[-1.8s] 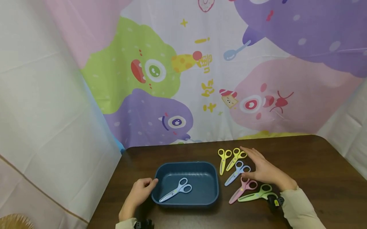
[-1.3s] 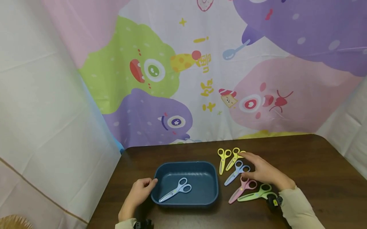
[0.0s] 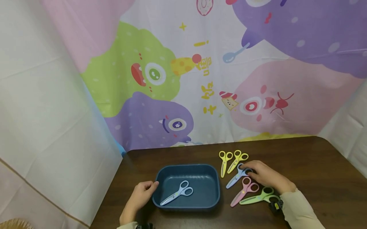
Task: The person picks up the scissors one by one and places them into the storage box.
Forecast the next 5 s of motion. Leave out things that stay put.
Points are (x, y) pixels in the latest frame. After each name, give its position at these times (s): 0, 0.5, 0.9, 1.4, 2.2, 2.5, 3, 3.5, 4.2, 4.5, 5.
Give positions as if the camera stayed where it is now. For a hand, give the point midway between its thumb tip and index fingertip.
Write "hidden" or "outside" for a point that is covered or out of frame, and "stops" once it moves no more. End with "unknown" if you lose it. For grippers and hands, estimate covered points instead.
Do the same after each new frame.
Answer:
right hand: (238, 168) (240, 171) (241, 170) (240, 170) (242, 171) (242, 171) (243, 171) (244, 172) (246, 170) stops

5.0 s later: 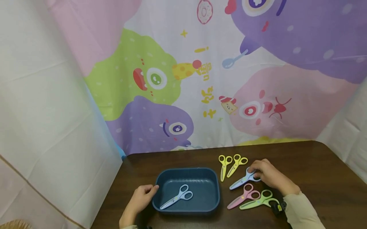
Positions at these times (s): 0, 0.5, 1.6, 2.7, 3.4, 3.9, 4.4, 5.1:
light blue scissors: (244, 179) (242, 177) (234, 171) (226, 166) (215, 167) (209, 168) (204, 169) (196, 174)
right hand: (245, 171) (243, 169) (236, 163) (229, 159) (219, 160) (212, 161) (208, 162) (200, 165)

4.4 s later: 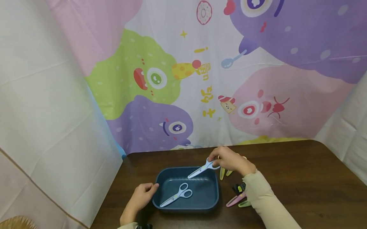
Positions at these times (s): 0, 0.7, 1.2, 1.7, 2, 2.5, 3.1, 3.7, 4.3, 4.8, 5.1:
light blue scissors: (204, 168) (195, 172) (191, 175) (185, 179) (182, 181) (181, 183) (181, 188) (180, 191) (181, 192) (180, 193) (182, 195)
right hand: (208, 160) (200, 164) (196, 166) (190, 169) (187, 171) (185, 173) (184, 176) (183, 180) stops

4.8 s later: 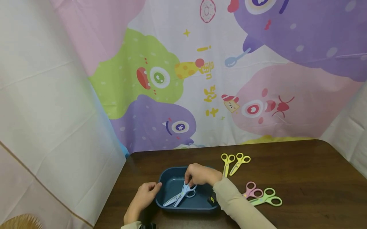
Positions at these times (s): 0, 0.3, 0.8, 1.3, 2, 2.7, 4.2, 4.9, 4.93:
right hand: (186, 182) (186, 181) (185, 179) (185, 174) (189, 165) (197, 162) (215, 161) (224, 157) (224, 157)

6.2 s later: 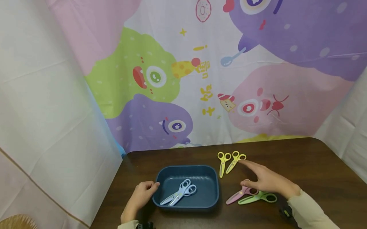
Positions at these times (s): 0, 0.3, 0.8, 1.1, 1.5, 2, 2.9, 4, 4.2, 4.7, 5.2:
pink scissors: (241, 193) (241, 193) (241, 193) (241, 193) (241, 193) (242, 191) (241, 193) (238, 182) (237, 179) (236, 171) (236, 159)
right hand: (236, 169) (236, 172) (239, 176) (240, 179) (239, 182) (239, 184) (241, 185) (239, 176) (238, 173) (236, 166) (238, 157)

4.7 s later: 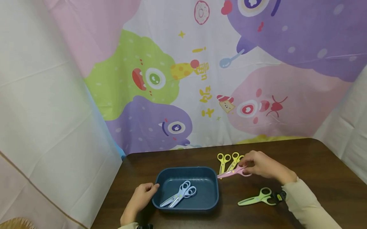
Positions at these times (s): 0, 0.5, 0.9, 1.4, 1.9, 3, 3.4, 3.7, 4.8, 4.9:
pink scissors: (235, 172) (235, 161) (229, 158) (222, 156) (214, 157) (202, 162) (198, 165) (195, 168) (187, 178) (186, 179)
right hand: (236, 167) (238, 158) (233, 155) (225, 153) (217, 154) (205, 160) (201, 162) (199, 163) (191, 171) (191, 171)

